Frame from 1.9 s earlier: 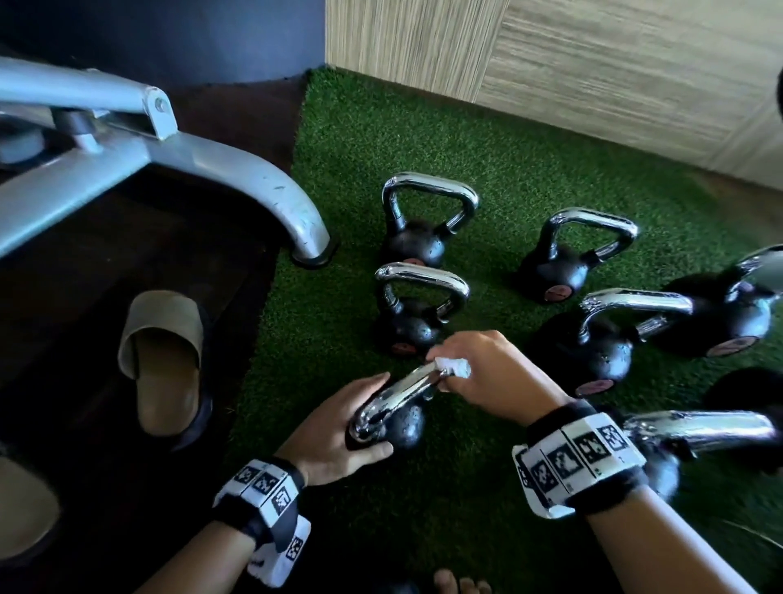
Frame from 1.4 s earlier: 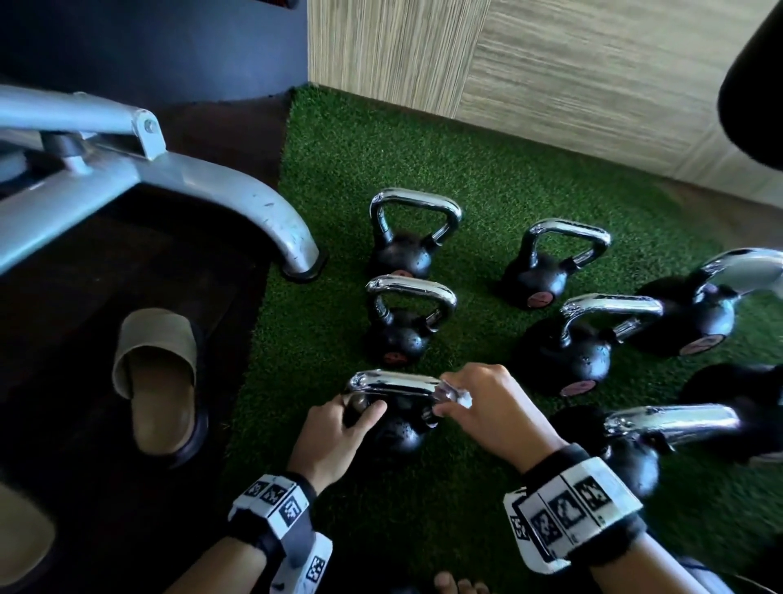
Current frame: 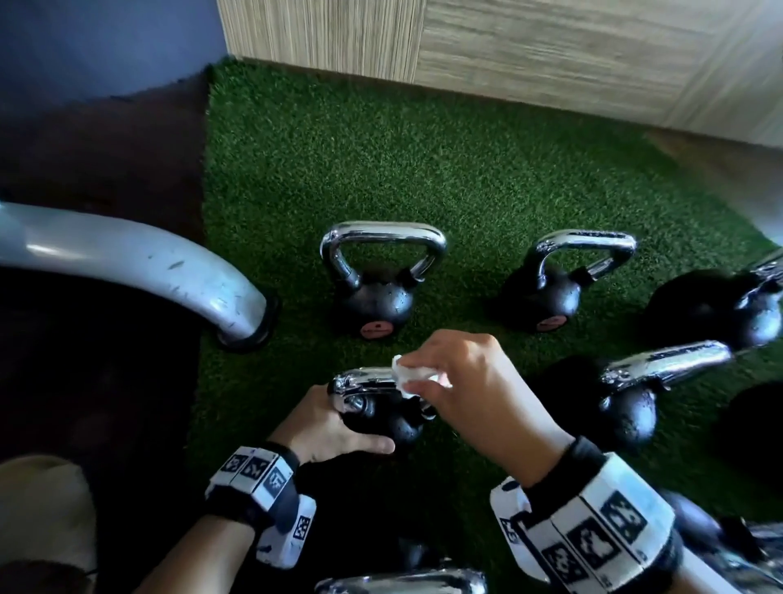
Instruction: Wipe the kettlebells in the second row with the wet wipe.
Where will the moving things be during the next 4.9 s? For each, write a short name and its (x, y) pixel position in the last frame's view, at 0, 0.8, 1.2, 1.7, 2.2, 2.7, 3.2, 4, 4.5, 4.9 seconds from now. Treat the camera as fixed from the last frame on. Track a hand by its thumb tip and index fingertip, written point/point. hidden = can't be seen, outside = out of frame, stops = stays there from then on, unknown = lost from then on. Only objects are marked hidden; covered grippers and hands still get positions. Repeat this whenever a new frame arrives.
white wet wipe: (414, 376) (468, 391) (462, 409) (419, 362) (385, 360) (375, 384) (329, 382) (336, 393) (378, 362) (386, 345)
black kettlebell with chrome handle: (385, 408) (392, 407) (390, 406) (403, 421) (403, 421) (396, 410) (392, 406) (391, 407) (393, 400) (393, 396)
left hand: (395, 447)/(388, 396) (394, 450)/(380, 403) (380, 461)/(372, 414) (390, 345)/(404, 340) (386, 361)/(390, 328) (368, 381)/(382, 354) (321, 390)/(334, 367) (344, 400)/(341, 416) (375, 365)/(387, 360) (385, 346)/(388, 329)
right hand: (410, 383)/(400, 370) (462, 401)/(459, 387) (450, 429)/(459, 413) (414, 392)/(435, 357) (448, 403)/(457, 334) (411, 427)/(425, 407) (412, 422)/(429, 413) (416, 437)/(439, 427) (389, 422)/(392, 384) (383, 415)/(390, 387)

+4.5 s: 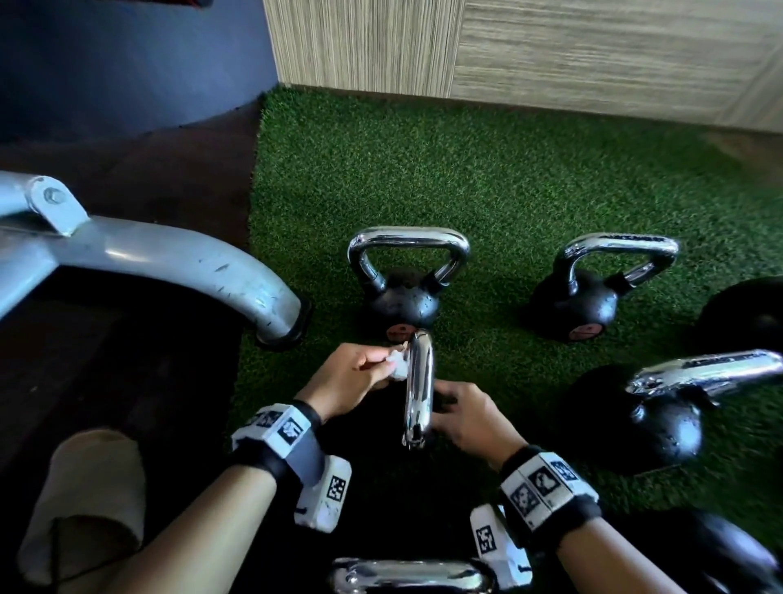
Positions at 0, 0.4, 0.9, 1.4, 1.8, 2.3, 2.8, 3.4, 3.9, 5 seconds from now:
white wet wipe: (399, 363) (406, 345) (411, 353) (400, 441) (393, 442) (391, 360) (461, 335) (427, 337) (415, 330) (396, 407)
black kettlebell with chrome handle: (412, 399) (412, 396) (411, 397) (415, 398) (413, 398) (413, 406) (413, 406) (410, 392) (405, 386) (382, 380)
left hand: (396, 365)/(408, 360) (406, 346)/(410, 331) (400, 358)/(408, 342) (399, 444)/(401, 427) (392, 443)/(395, 432) (387, 365)/(384, 346) (389, 429)/(393, 362) (428, 439)/(407, 360) (420, 434)/(417, 375) (414, 423)/(409, 409)
right hand: (407, 420)/(413, 385) (401, 413)/(411, 388) (406, 407)/(410, 394) (404, 414)/(410, 396) (407, 414)/(415, 388) (401, 378)/(399, 337) (456, 336)/(462, 326) (414, 345)/(415, 341) (411, 332)/(410, 326) (389, 408)/(393, 396)

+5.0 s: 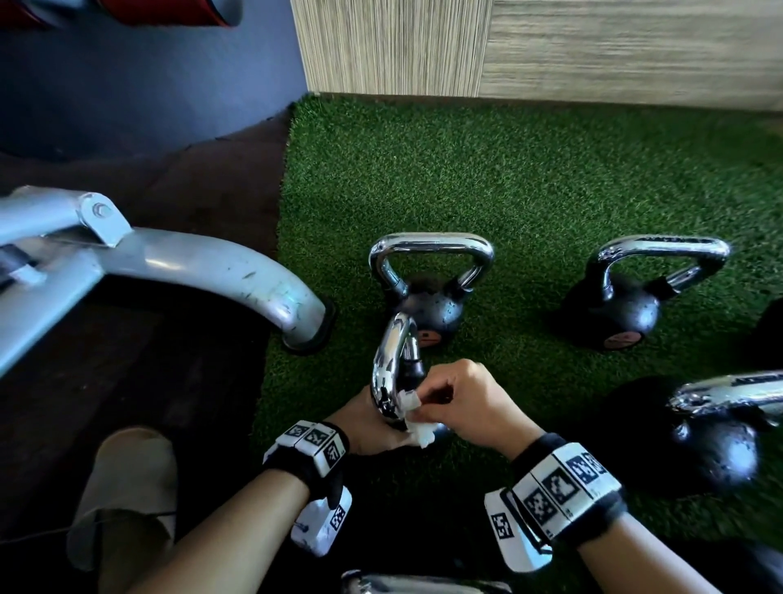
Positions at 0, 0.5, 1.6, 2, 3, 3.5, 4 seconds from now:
white wet wipe: (416, 416) (419, 421) (436, 363) (416, 374) (467, 355) (494, 402) (503, 401)
black kettlebell with chrome handle: (401, 389) (406, 396) (422, 405) (424, 409) (428, 422) (432, 417) (436, 420)
left hand: (435, 433)/(430, 418) (429, 446)/(426, 422) (434, 459)/(432, 399) (439, 461)/(437, 407) (428, 469)/(417, 404) (395, 412)/(387, 401) (377, 428)/(391, 407)
right hand: (409, 418)/(413, 406) (405, 415)/(411, 418) (426, 367)/(432, 360) (434, 370)/(442, 378) (472, 366)/(431, 353) (472, 422)/(495, 421) (493, 430)/(490, 419)

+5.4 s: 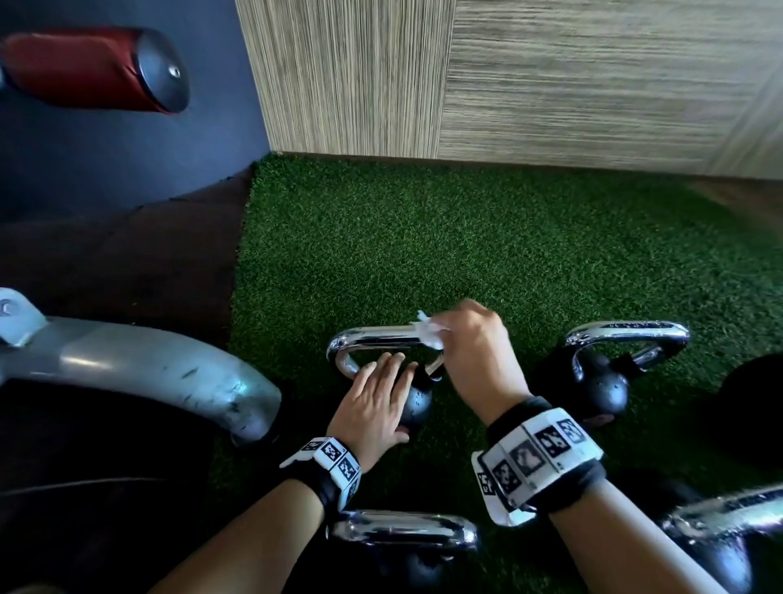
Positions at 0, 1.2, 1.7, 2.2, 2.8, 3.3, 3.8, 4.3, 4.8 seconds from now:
white wet wipe: (428, 331) (430, 359) (383, 331) (390, 324) (330, 342) (341, 385) (361, 350) (377, 339) (381, 308)
black kettlebell with chrome handle: (391, 374) (391, 392) (391, 392) (399, 385) (396, 384) (393, 382) (399, 376) stops
left hand: (405, 456)/(399, 367) (385, 343)/(394, 339) (370, 324)/(393, 325) (381, 324)/(385, 303) (321, 340)/(317, 329) (339, 384)/(341, 376) (367, 340)/(345, 365) (380, 335)/(361, 353) (376, 311)/(375, 300)
right hand: (449, 331)/(430, 321) (441, 374)/(441, 351) (382, 333)/(388, 301) (414, 388)/(419, 364) (413, 392)/(419, 364) (415, 390)/(419, 366) (445, 415)/(444, 410) (396, 394)/(399, 369) (393, 392)/(400, 366)

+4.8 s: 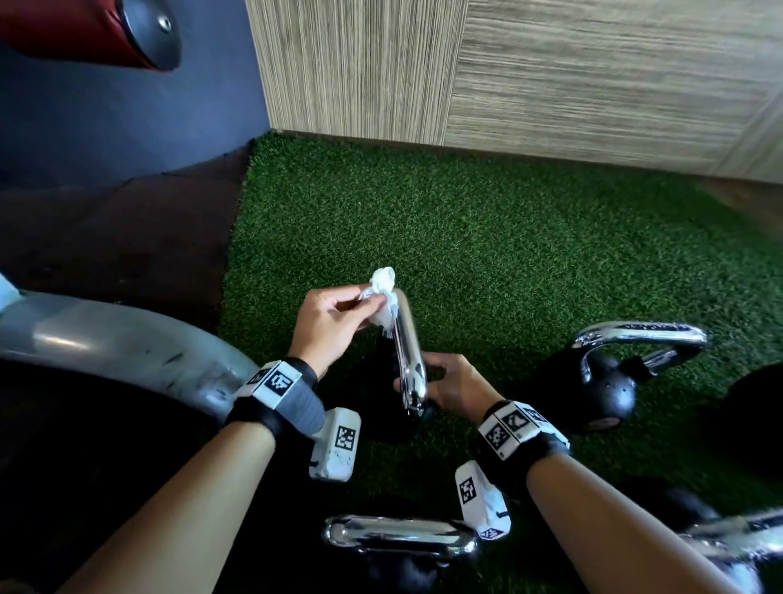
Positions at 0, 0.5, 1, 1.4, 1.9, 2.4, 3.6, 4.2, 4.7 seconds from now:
white wet wipe: (383, 298) (387, 337) (396, 391) (385, 413) (353, 334) (378, 309) (417, 343) (418, 316) (407, 310)
left hand: (378, 301)/(377, 289) (395, 336)/(391, 335) (402, 395)/(387, 393) (388, 419)/(390, 418) (355, 333)/(361, 328) (384, 311)/(379, 307) (400, 424)/(408, 338) (406, 425)/(392, 336) (405, 414)/(401, 337)
right hand: (392, 387)/(400, 359) (398, 386)/(399, 362) (401, 389)/(400, 363) (402, 384)/(400, 367) (406, 336)/(402, 303) (391, 328)/(390, 295) (415, 339)/(417, 335) (417, 312)/(414, 320) (415, 309)/(411, 296)

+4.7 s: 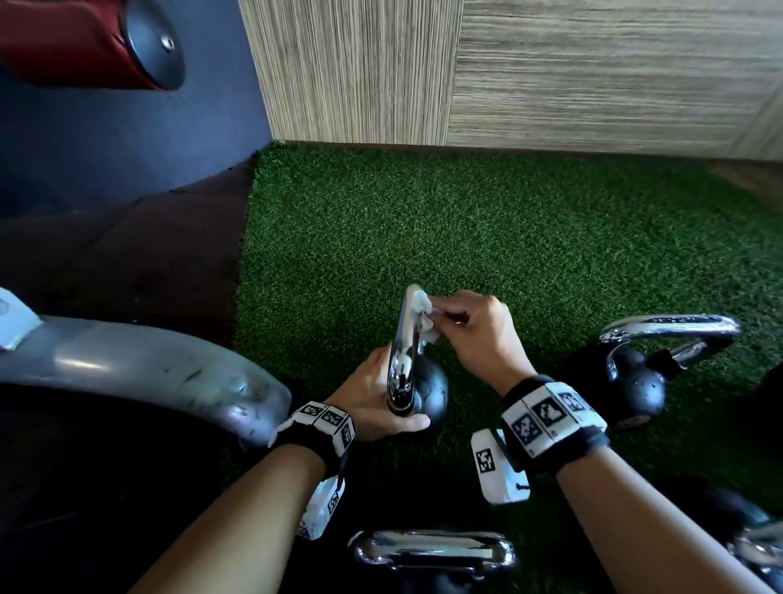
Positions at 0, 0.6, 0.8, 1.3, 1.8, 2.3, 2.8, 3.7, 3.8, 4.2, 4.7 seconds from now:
white wet wipe: (423, 315) (413, 369) (415, 378) (422, 392) (420, 403) (426, 324) (436, 302) (426, 283) (414, 307) (452, 317) (474, 340)
black kettlebell with chrome handle: (414, 369) (405, 363) (405, 364) (405, 363) (407, 373) (413, 374) (414, 374) (414, 380) (417, 381) (424, 380) (420, 389)
left hand: (428, 421)/(419, 342) (424, 415)/(416, 359) (419, 414)/(411, 369) (417, 413)/(419, 364) (424, 432)/(406, 407) (425, 431)/(416, 346) (426, 431)/(415, 340) (383, 353)/(394, 346) (419, 339)/(405, 341) (384, 373)/(414, 340) (367, 351)/(406, 295)
right hand: (431, 313)/(426, 300) (413, 374)/(418, 368) (413, 380)/(417, 373) (415, 374)/(400, 368) (415, 392)/(405, 391) (414, 343)/(413, 337) (430, 320)/(427, 317) (434, 291)/(424, 277) (422, 305)/(404, 297) (464, 317)/(446, 309) (475, 345)/(465, 331)

